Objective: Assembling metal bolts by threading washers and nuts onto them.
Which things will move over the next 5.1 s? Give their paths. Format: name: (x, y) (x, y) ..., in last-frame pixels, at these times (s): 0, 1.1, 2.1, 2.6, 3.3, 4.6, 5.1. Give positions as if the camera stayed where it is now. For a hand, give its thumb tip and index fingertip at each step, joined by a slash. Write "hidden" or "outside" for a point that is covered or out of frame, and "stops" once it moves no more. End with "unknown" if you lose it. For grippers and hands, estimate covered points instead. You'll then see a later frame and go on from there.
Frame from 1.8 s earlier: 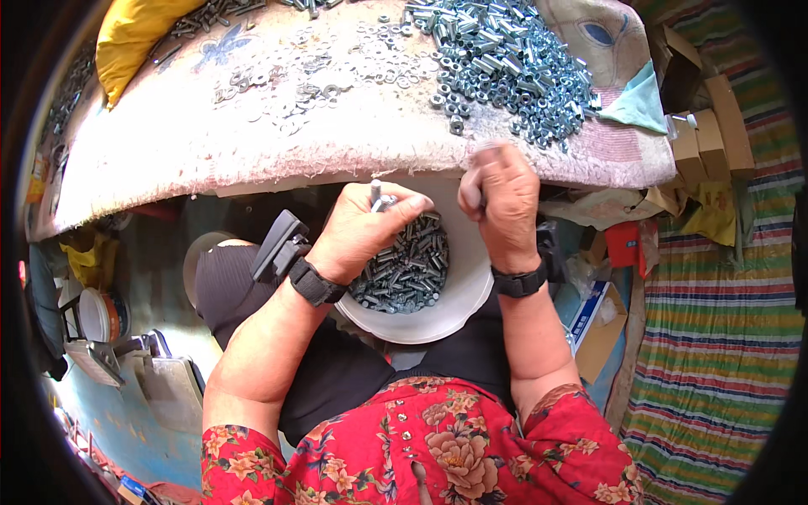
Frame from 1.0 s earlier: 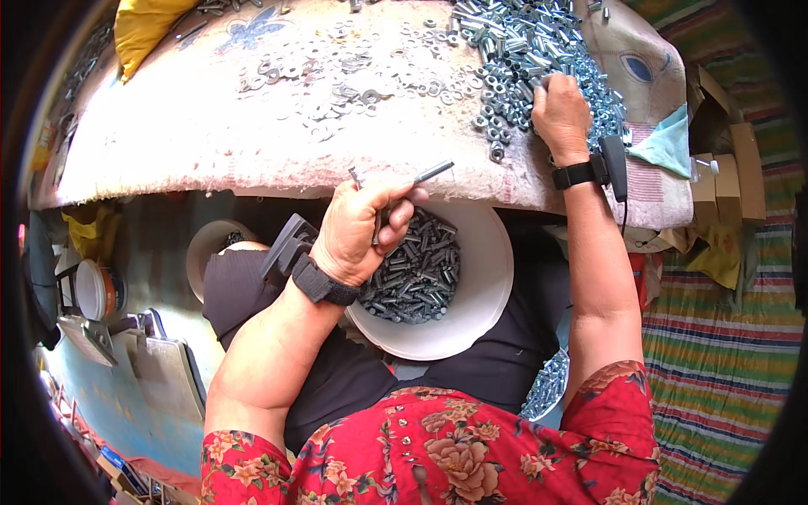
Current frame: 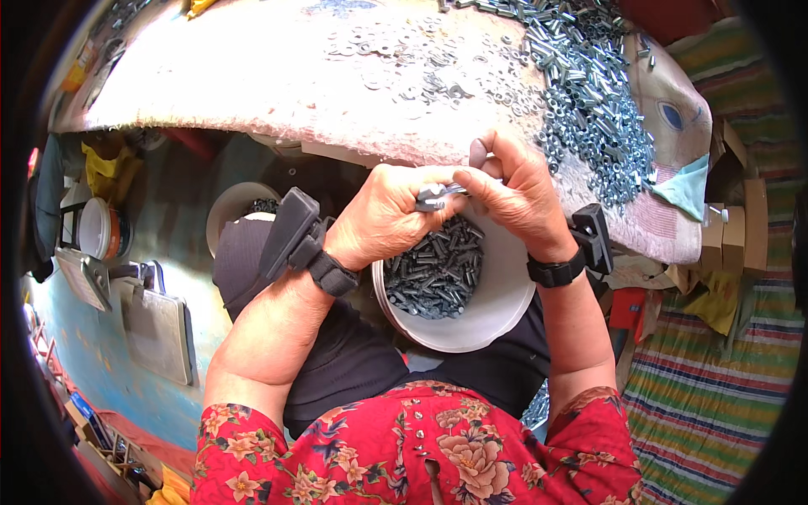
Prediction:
steel bolt: (452, 188) (380, 81) (414, 94) (425, 107) (488, 171) (519, 185) (524, 208)
metal sleeve: hidden (377, 94) (410, 106) (421, 118) (482, 175) (510, 188) (516, 209)
flat washer: hidden hidden hidden (499, 111) (513, 162) (516, 186) (524, 208)
hex nut: hidden hidden hidden hidden hidden (554, 184) (538, 207)
left hand: (458, 204)/(466, 183) (378, 103)/(394, 104) (413, 119)/(423, 117) (424, 132)/(432, 130) (483, 191)/(487, 180) (501, 189)/(501, 196) (510, 208)/(504, 216)
right hand: (457, 175)/(470, 171) (396, 102)/(412, 61) (524, 85)/(527, 87) (493, 119)/(504, 117) (520, 160)/(505, 142) (547, 194)/(552, 178) (532, 219)/(543, 209)

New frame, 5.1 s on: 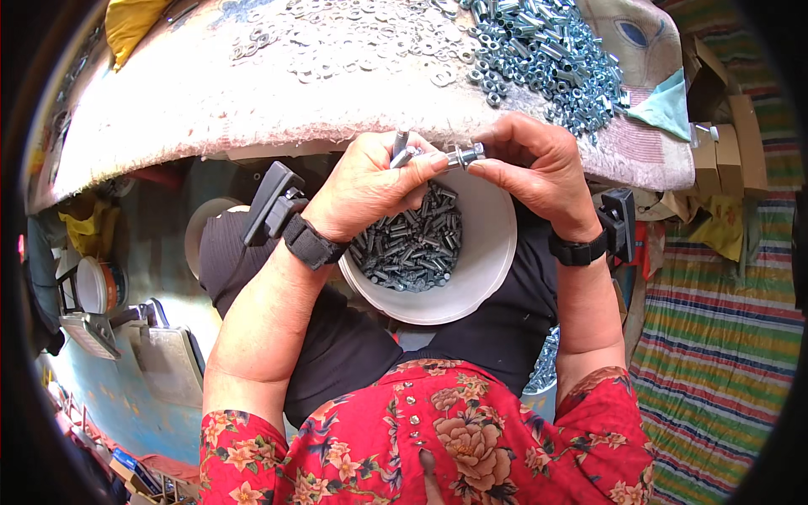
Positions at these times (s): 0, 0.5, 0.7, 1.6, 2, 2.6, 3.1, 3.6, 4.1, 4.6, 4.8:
steel bolt: (460, 157) (464, 162) (465, 168) (456, 177) (428, 187) hidden hidden hidden hidden hidden hidden
steel bolt: hidden hidden hidden hidden hidden (428, 131) (423, 127) (411, 118) (398, 110) (401, 111) (405, 111)
metal sleeve: (451, 159) (457, 163) (459, 170) (451, 180) hidden hidden hidden hidden hidden hidden hidden
metal sleeve: hidden hidden hidden hidden hidden hidden (508, 57) (446, 140) (392, 118) (395, 118) (400, 118)
flat washer: (460, 157) (469, 161) (468, 167) (462, 175) hidden hidden hidden hidden hidden hidden hidden
hex nut: (477, 151) (485, 157) (486, 162) (477, 171) hidden hidden hidden hidden hidden hidden hidden
left hand: (441, 160)/(440, 171) (452, 169)/(447, 175) (449, 173)/(446, 179) (437, 166)/(446, 182) (434, 145)/(447, 150) (416, 143)/(425, 167) (412, 142)/(425, 152) (431, 181)/(441, 152) (380, 125)/(390, 131) (383, 124)/(393, 133) (386, 123)/(396, 132)
right hand: (472, 167)/(485, 153) (495, 151)/(490, 138) (480, 167)/(484, 168) (469, 178)/(468, 169) (426, 190)/(433, 176) (518, 60)/(522, 54) (522, 64)/(510, 55) (441, 149)/(442, 138) (456, 77)/(454, 68) (442, 76)/(448, 72) (443, 75)/(449, 73)

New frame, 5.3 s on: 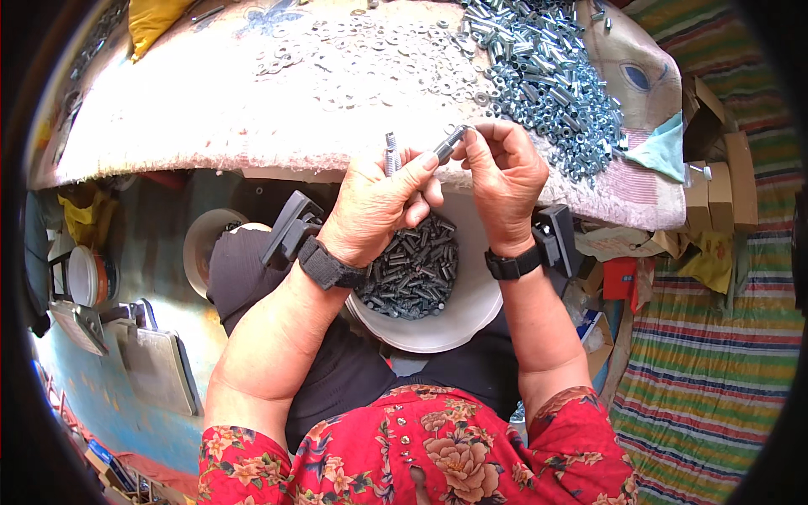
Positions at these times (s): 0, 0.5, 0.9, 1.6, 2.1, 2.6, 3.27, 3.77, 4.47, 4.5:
steel bolt: (448, 144) (483, 161) (486, 173) (487, 175) (476, 172) (475, 186) (477, 179) (477, 205) hidden hidden
metal sleeve: (443, 150) (477, 167) (481, 177) (477, 180) (466, 177) (468, 188) (468, 182) (470, 207) hidden hidden
flat washer: (465, 130) (503, 146) (496, 158) (484, 177) (473, 175) (480, 186) (482, 197) (484, 205) hidden hidden
hex nut: hidden hidden hidden hidden (508, 140) (492, 179) (490, 174) (492, 200) hidden hidden
left hand: (433, 157)/(442, 166) (466, 172)/(471, 180) (473, 180)/(479, 188) (469, 185)/(479, 193) (458, 179)/(469, 187) (455, 184)/(464, 197) (458, 186)/(466, 191) (458, 208)/(467, 218) (438, 211)/(442, 203) (437, 208)/(442, 198)
right hand: (467, 134)/(473, 134) (501, 153)/(509, 150) (496, 182)/(508, 165) (492, 138)/(515, 151) (498, 144)/(512, 145) (494, 186)/(490, 179) (552, 240)/(521, 166) (486, 207)/(485, 201) (534, 92)/(536, 87) (533, 88)/(536, 83)

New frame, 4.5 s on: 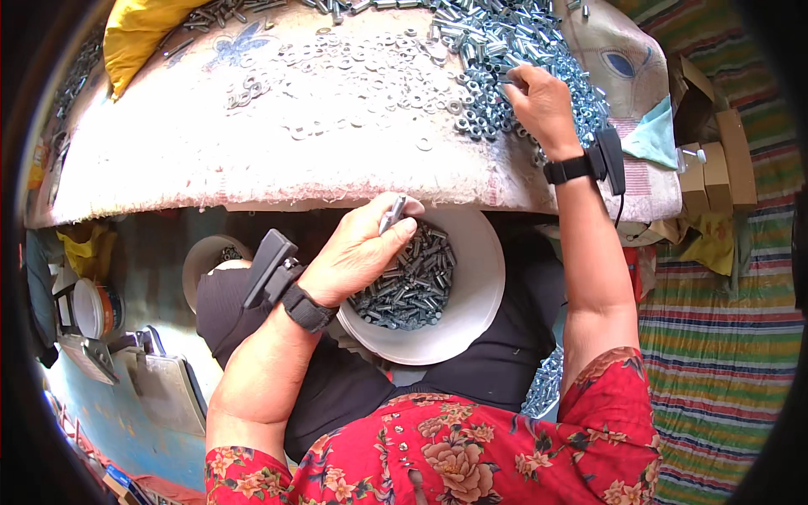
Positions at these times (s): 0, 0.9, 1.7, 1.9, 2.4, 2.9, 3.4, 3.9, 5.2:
steel bolt: (394, 213) (425, 206) (390, 191) (384, 190) (384, 191) (388, 178) (409, 171) (411, 186) (402, 183)
steel bolt: hidden (393, 223) hidden hidden hidden (349, 182) (369, 174) (366, 175) (360, 176)
metal sleeve: (508, 80) (439, 197) hidden hidden hidden (383, 187) (405, 181) (402, 192) (393, 191)
flat washer: hidden hidden hidden hidden hidden (432, 123) (420, 155) (411, 186) (397, 186)
left hand: (412, 227)/(419, 215) (420, 227)/(431, 204) (382, 193)/(403, 197) (375, 190)/(398, 197) (374, 183)/(395, 196) (376, 165)/(395, 168) (397, 155)/(414, 154) (393, 168)/(407, 154) (386, 175)/(402, 162)
right hand: (507, 88)/(509, 82) (446, 206)/(447, 189) (418, 105)/(421, 94) (410, 100)/(413, 94) (427, 144)/(434, 139) (435, 120)/(440, 122) (429, 160)/(426, 153) (432, 178)/(425, 170) (482, 146)/(488, 135)

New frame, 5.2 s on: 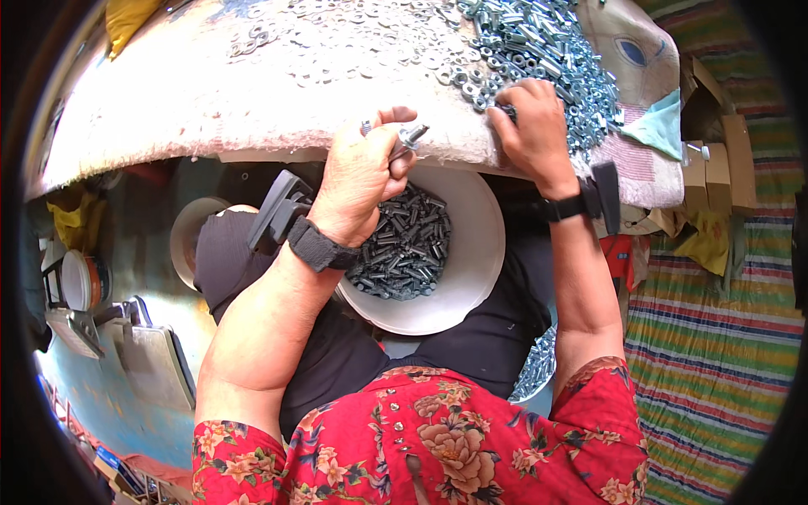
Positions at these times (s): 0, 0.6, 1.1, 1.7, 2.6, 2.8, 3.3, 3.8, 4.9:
steel bolt: (410, 138) (418, 148) (424, 170) (429, 175) (416, 164) (420, 163) (425, 159) (424, 157) hidden
steel bolt: (366, 128) (377, 130) (386, 141) (385, 152) (377, 145) (379, 142) (359, 156) (362, 156) (386, 153)
metal sleeve: (400, 145) (409, 151) (416, 161) (424, 175) (415, 165) (413, 162) (415, 159) (413, 155) hidden
flat washer: (405, 140) (415, 148) (425, 160) (439, 177) (437, 168) (437, 166) (436, 161) (434, 160) hidden
hex nut: (508, 112) (429, 144) (441, 169) (445, 179) (428, 164) (436, 166) (457, 161) (455, 165) hidden
left hand: (395, 128)/(412, 117) (402, 122)/(413, 116) (419, 140)/(432, 139) (411, 139)/(429, 135) (398, 130)/(404, 120) (399, 122)/(402, 124) (395, 134)/(396, 174) (389, 130)/(386, 172) (385, 138)/(396, 133)
right hand: (493, 110)/(500, 100) (437, 157)/(438, 134) (442, 181)/(442, 158) (502, 112)/(478, 145) (432, 169)/(435, 146) (434, 171)/(440, 160) (453, 171)/(461, 149) (447, 175)/(461, 156) (503, 55)/(501, 51)

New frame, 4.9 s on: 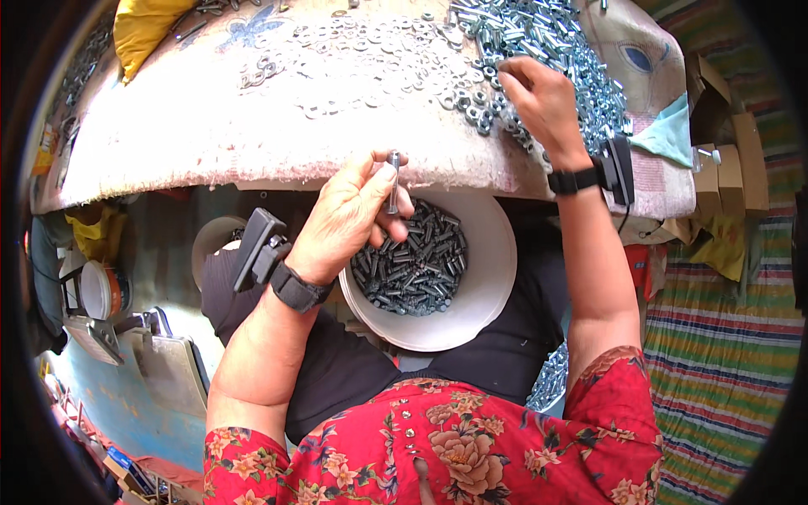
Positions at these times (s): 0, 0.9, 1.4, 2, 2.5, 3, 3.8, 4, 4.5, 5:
steel bolt: (393, 182) (416, 176) (404, 182) (359, 152) (409, 159) (469, 179) (487, 179) (493, 177) (489, 171) (489, 182)
metal sleeve: hidden (454, 152) (413, 173) (357, 156) (404, 164) (463, 183) (481, 180) (487, 179) (481, 177) (478, 188)
flat washer: hidden hidden hidden hidden (426, 141) (479, 178) (494, 178) (499, 175) (485, 174) (483, 186)
hex nut: hidden hidden hidden hidden hidden hidden hidden hidden (551, 152) (505, 170)
left hand: (390, 168)/(402, 161) (409, 187)/(420, 179) (396, 191)/(403, 169) (367, 169)/(377, 157) (406, 175)/(415, 159) (464, 198)/(470, 179) (476, 190)/(488, 172) (483, 192)/(491, 173) (479, 185)/(483, 182) (477, 195)/(479, 196)
right hand: (506, 76)/(504, 71) (462, 154)/(459, 141) (413, 178)/(416, 164) (373, 92)/(387, 86) (430, 138)/(408, 133) (491, 172)/(477, 158) (518, 166)/(511, 165) (523, 166)/(507, 169) (540, 149)/(552, 146) (506, 174)/(510, 162)

